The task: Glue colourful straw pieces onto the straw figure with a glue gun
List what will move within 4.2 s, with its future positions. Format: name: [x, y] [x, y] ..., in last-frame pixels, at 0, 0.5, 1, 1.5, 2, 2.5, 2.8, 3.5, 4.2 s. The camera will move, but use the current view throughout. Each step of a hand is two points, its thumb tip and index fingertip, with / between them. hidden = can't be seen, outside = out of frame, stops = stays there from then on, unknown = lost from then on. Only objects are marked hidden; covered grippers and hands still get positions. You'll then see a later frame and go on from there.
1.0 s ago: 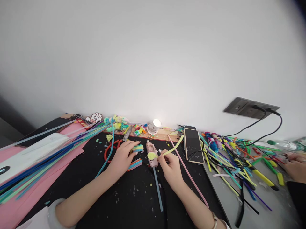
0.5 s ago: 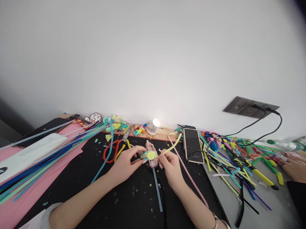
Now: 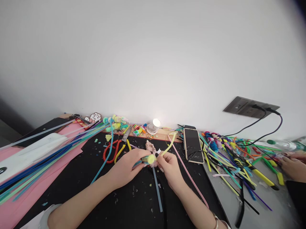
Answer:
small multicoloured pipe-cleaner figure: [144, 160] [149, 163] [148, 161] [147, 158] [135, 145] [132, 144] [129, 145] [128, 146] [132, 147]
yellow pipe cleaner with spiral end: [164, 153] [163, 153] [165, 154] [164, 153] [165, 153] [154, 162] [157, 160] [136, 192] [136, 192]
left hand: [143, 161]/[151, 155] [143, 164]/[152, 162] [149, 167]/[150, 157] [147, 164]/[151, 151] [138, 148]/[138, 139] [135, 146]/[133, 142] [135, 144]/[134, 142] [134, 145]/[134, 144] [136, 146]/[137, 145]
right hand: [156, 156]/[157, 165] [155, 156]/[157, 166] [158, 152]/[159, 163] [159, 151]/[162, 162] [161, 152]/[164, 162] [153, 162]/[150, 166] [165, 155]/[164, 141] unknown

